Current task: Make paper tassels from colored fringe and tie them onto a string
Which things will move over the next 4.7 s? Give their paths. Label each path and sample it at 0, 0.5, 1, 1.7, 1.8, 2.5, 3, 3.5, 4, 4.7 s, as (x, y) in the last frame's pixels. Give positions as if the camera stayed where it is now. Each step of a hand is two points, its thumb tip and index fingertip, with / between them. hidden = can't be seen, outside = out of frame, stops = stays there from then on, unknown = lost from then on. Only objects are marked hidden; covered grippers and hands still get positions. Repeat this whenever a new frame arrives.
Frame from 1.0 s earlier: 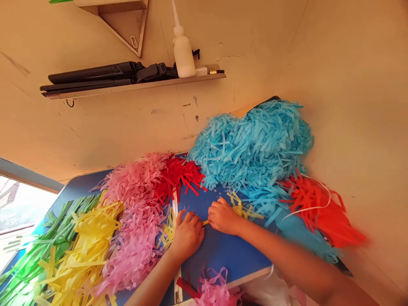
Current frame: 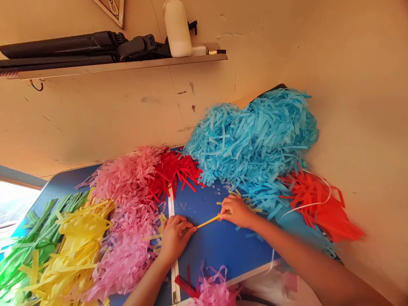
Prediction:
yellow paper fringe tassel: (207, 223) (207, 224) (208, 224) (205, 224) (204, 223) (216, 286) (201, 279) (198, 277) (206, 294) (207, 301)
left hand: (195, 225)/(193, 228) (195, 229)/(194, 233) (195, 228)/(198, 225) (204, 231)/(207, 227) (202, 227)/(205, 228) (203, 250)/(209, 250) (187, 250)/(189, 249) (200, 238)/(203, 239) (210, 246)/(215, 249) (221, 261)/(217, 262)
right hand: (219, 216)/(221, 218) (220, 214)/(221, 218) (220, 215)/(222, 218) (208, 222)/(209, 227) (207, 223)/(208, 226) (209, 249)/(213, 249) (210, 211)/(207, 211) (209, 226)/(209, 225) (216, 244)/(216, 245) (222, 259)/(223, 259)

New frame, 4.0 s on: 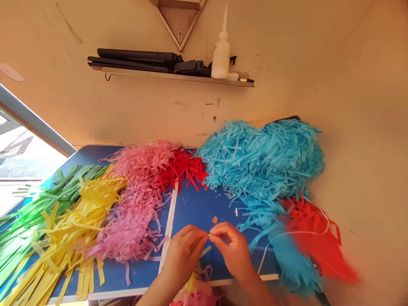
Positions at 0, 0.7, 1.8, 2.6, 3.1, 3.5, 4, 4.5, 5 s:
yellow paper fringe tassel: (194, 274) (195, 277) (206, 273) (208, 271) (210, 269) (201, 278) (200, 281) (202, 276) (196, 267)
thin white string: (298, 232) (298, 232) (298, 232) (285, 227) (268, 227) (247, 228) (241, 225) stops
left hand: (205, 235)/(209, 239) (213, 249)/(209, 249) (212, 241)/(217, 245) unknown
right hand: (211, 235)/(211, 236) (214, 247)/(215, 249) (220, 241)/(217, 244) (312, 195)/(308, 195) (251, 233)/(249, 238) (215, 242)/(212, 247) (216, 242)/(213, 252) (218, 237)/(213, 230) (216, 235)/(215, 250)

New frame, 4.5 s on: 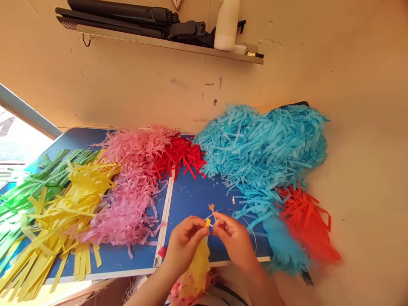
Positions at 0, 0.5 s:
yellow paper fringe tassel: (198, 262) (192, 254)
left hand: (210, 227)/(208, 228) (201, 219)/(198, 219)
right hand: (215, 225)/(210, 218) (213, 224)/(211, 237)

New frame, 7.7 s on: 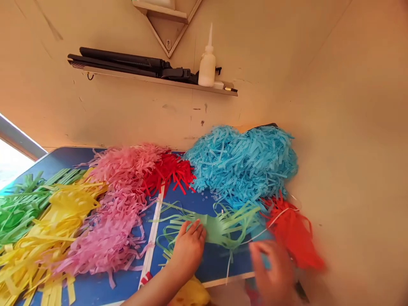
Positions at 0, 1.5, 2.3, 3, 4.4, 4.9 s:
green paper fringe tassel: (214, 228) (196, 231) (202, 229) (197, 227) (193, 226) (193, 223)
left hand: (201, 239)/(207, 232) (185, 228)/(183, 232) (188, 238)/(192, 238) (185, 233)/(188, 234) (188, 231)/(191, 229) (183, 227)/(188, 228)

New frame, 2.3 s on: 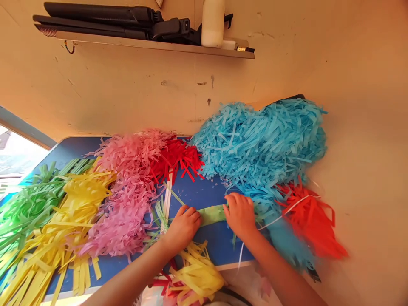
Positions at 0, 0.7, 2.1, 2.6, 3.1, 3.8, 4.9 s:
green paper fringe tassel: (212, 215) (207, 213) (203, 212) stops
left hand: (199, 224)/(202, 223) (195, 219)/(198, 219) (197, 217)/(200, 215) (193, 213)/(198, 214) (191, 207)/(190, 211) (194, 211)/(199, 211) (192, 212)/(190, 213)
right hand: (223, 208)/(222, 204) (222, 215)/(216, 211) (210, 216)/(210, 217) (211, 210)/(212, 211) (216, 204)/(218, 208) (207, 209)/(208, 212) (214, 207)/(215, 209)

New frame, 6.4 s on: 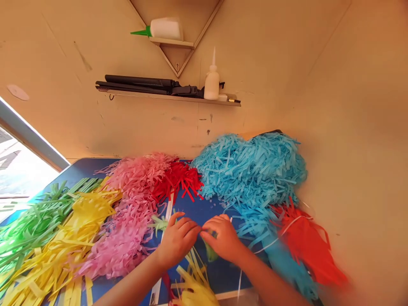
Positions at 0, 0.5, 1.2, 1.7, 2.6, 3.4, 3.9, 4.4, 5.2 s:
green paper fringe tassel: (203, 233) (209, 259) (186, 271) (196, 285) (198, 295) (205, 267) (220, 260) (219, 264) (201, 281)
thin white string: (272, 242) (272, 242) (272, 242) (272, 242) (272, 242) (272, 242) (267, 241) (266, 242) (239, 234)
left hand: (195, 228)/(201, 228) (198, 235)/(203, 234) (187, 221)/(185, 231) (207, 238)/(209, 244) (219, 264)/(219, 261) (223, 254)/(228, 257) (230, 262)/(226, 260) (226, 249)/(223, 248) (210, 242)/(207, 244)
right hand: (202, 227)/(201, 231) (203, 238)/(207, 238) (212, 207)/(209, 208) (212, 238)/(211, 238) (220, 258)/(223, 264) (232, 252)/(229, 256) (300, 216)/(296, 216) (302, 205)/(294, 206) (220, 256)/(218, 274)

